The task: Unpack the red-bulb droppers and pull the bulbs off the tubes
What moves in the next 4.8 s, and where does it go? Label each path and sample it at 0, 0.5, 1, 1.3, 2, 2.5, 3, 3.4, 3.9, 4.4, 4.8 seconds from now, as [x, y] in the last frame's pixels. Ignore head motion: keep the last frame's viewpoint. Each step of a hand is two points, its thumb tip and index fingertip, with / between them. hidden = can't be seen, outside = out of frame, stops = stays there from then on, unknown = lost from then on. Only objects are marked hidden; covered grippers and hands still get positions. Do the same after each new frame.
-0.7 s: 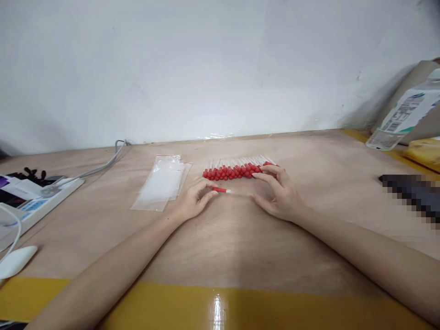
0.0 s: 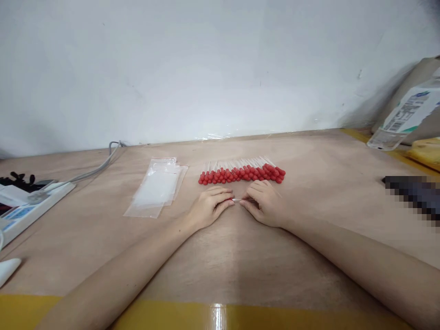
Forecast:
red rubber dropper bulb: [229, 199] [230, 199] [230, 198] [229, 198] [228, 199] [212, 196] [188, 188] [188, 192] stops
clear glass dropper tube: [241, 201] [238, 199] [239, 199] [240, 200] [240, 200] [251, 193] [249, 183] [252, 194] [251, 192] [246, 191] [246, 193]
left hand: [234, 203]/[239, 197] [233, 200]/[239, 198] [232, 200]/[236, 200] [231, 200]/[234, 203] [229, 203]/[232, 204] [215, 199]/[218, 198] [192, 189]/[190, 178] [201, 190]/[189, 176] [237, 178]/[231, 174] [239, 175]/[238, 171] [215, 179]/[214, 172]
right hand: [244, 202]/[248, 205] [242, 201]/[233, 201] [242, 200]/[239, 205] [242, 201]/[240, 207] [244, 202]/[240, 206] [253, 195]/[249, 202] [255, 189]/[251, 190] [241, 201]/[243, 193] [249, 197]/[247, 189] [245, 196]/[245, 190] [255, 191]/[250, 187]

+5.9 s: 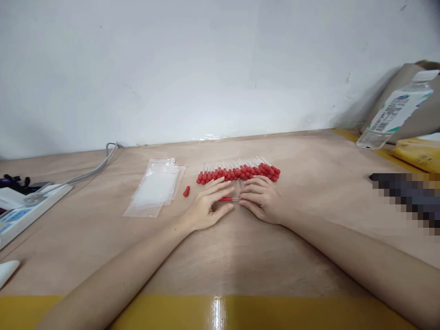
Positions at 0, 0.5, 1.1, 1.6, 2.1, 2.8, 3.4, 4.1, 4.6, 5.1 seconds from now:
red rubber dropper bulb: [225, 200] [230, 202] [228, 205] [214, 202] [181, 182] [182, 190] stops
clear glass dropper tube: [238, 200] [236, 202] [237, 204] [242, 197] [246, 183] [246, 191] [243, 189] stops
red rubber dropper bulb: hidden hidden hidden hidden hidden hidden hidden [216, 168] [226, 197] [229, 202]
left hand: [230, 207]/[236, 190] [233, 206]/[237, 201] [230, 207]/[235, 206] [219, 203]/[223, 205] [184, 185]/[182, 179] [181, 182]/[182, 184] [220, 178]/[221, 172] [218, 168]/[220, 165] [221, 198]/[225, 195] [234, 208]/[239, 200]
right hand: [243, 202]/[238, 200] [238, 205]/[233, 203] [243, 208]/[237, 206] [249, 203]/[242, 200] [257, 191]/[251, 192] [239, 207]/[240, 191] [241, 210]/[237, 197] [242, 205]/[240, 185] [247, 198]/[241, 187] [243, 207]/[238, 199]

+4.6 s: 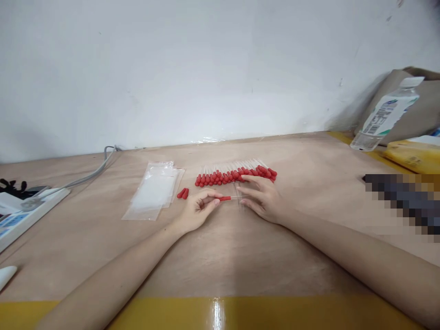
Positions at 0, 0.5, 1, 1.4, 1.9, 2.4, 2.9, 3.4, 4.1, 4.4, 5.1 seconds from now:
red rubber dropper bulb: [224, 199] [226, 205] [230, 208] [228, 210] [227, 213] [198, 184] [175, 187] stops
clear glass dropper tube: [239, 198] [235, 205] [235, 208] [235, 210] [235, 212] [249, 184] [243, 194] [236, 195] stops
red rubber dropper bulb: hidden hidden hidden hidden hidden hidden hidden hidden [204, 173] [213, 182] [226, 203]
clear glass dropper tube: hidden hidden hidden hidden hidden hidden hidden hidden hidden [224, 171] [240, 205]
left hand: [219, 201]/[223, 197] [232, 210]/[236, 202] [233, 211]/[235, 206] [231, 211]/[234, 209] [229, 213]/[233, 212] [196, 185]/[200, 182] [179, 184]/[179, 181] [212, 183]/[213, 175] [209, 170]/[211, 169] [207, 188]/[209, 182] [231, 213]/[236, 199]
right hand: [244, 200]/[238, 189] [241, 209]/[235, 201] [241, 208]/[236, 205] [243, 211]/[237, 210] [245, 213]/[239, 211] [261, 189]/[252, 180] [247, 195]/[245, 194] [233, 212]/[234, 194] [231, 217]/[226, 199] [244, 198]/[243, 177] [244, 207]/[243, 206]

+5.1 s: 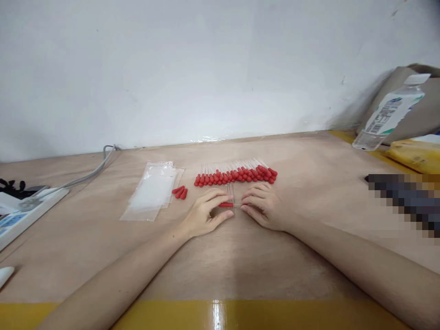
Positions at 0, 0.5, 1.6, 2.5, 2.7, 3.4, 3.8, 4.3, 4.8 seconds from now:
red rubber dropper bulb: [225, 205] [230, 209] [175, 179] [174, 185] stops
clear glass dropper tube: [239, 206] [236, 210] [238, 188] [235, 196] stops
red rubber dropper bulb: hidden hidden hidden [213, 173] [214, 172] [223, 199] [227, 205] [232, 209] [231, 210]
clear glass dropper tube: hidden hidden hidden hidden hidden [240, 198] [237, 205] [237, 208] [237, 209]
left hand: [231, 214]/[235, 200] [231, 213]/[238, 210] [178, 180]/[177, 175] [223, 174]/[221, 170] [220, 172]/[221, 168] [219, 201]/[221, 196] [231, 213]/[235, 198] [232, 213]/[238, 205] [232, 214]/[237, 209]
right hand: [244, 208]/[242, 208] [241, 212]/[234, 212] [247, 192]/[243, 194] [235, 212]/[233, 199] [236, 208]/[234, 195] [244, 205]/[240, 183] [243, 207]/[237, 203] [240, 212]/[231, 207] [241, 212]/[235, 211]

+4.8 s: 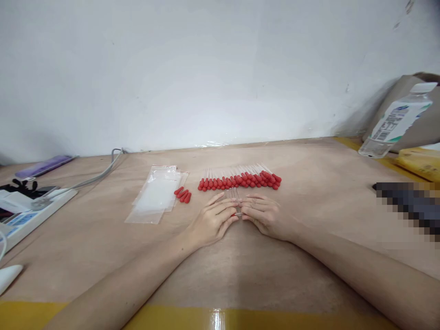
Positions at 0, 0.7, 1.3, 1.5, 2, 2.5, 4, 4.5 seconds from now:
red rubber dropper bulb: [235, 214] [232, 216] [207, 200] [177, 176] [178, 186] hidden [185, 191] [185, 191]
clear glass dropper tube: [241, 214] [240, 215] [253, 198] [250, 191] [242, 200] stops
left hand: [236, 219]/[241, 214] [234, 219]/[238, 218] [210, 201]/[214, 200] [178, 179]/[181, 175] [182, 186]/[178, 180] [198, 187]/[196, 184] [233, 217]/[237, 200] [235, 216]/[239, 212]
right hand: [244, 218]/[239, 216] [251, 217]/[240, 215] [265, 204]/[253, 197] [262, 197]/[252, 189] [245, 206]/[245, 204] [244, 209]/[246, 202] [247, 210]/[246, 210] [244, 214]/[238, 212]

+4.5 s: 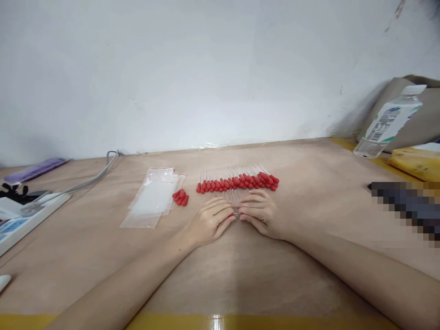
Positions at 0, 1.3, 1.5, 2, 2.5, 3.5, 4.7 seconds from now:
red rubber dropper bulb: [233, 214] [202, 193] [172, 178] [175, 191] stops
clear glass dropper tube: [239, 214] [243, 200] [244, 194] [242, 201] [246, 204] hidden hidden
glass dropper with red bulb: hidden hidden hidden hidden [202, 183] [235, 210] [238, 221]
left hand: [234, 219]/[237, 214] [202, 195]/[205, 192] [172, 181]/[175, 176] [176, 184]/[173, 181] [205, 183]/[203, 180] [220, 215]/[224, 209] [233, 224]/[237, 222]
right hand: [243, 217]/[237, 215] [254, 203]/[248, 200] [254, 199]/[247, 194] [241, 209]/[243, 204] [249, 201]/[246, 202] [249, 211]/[243, 206] [247, 223]/[240, 222]

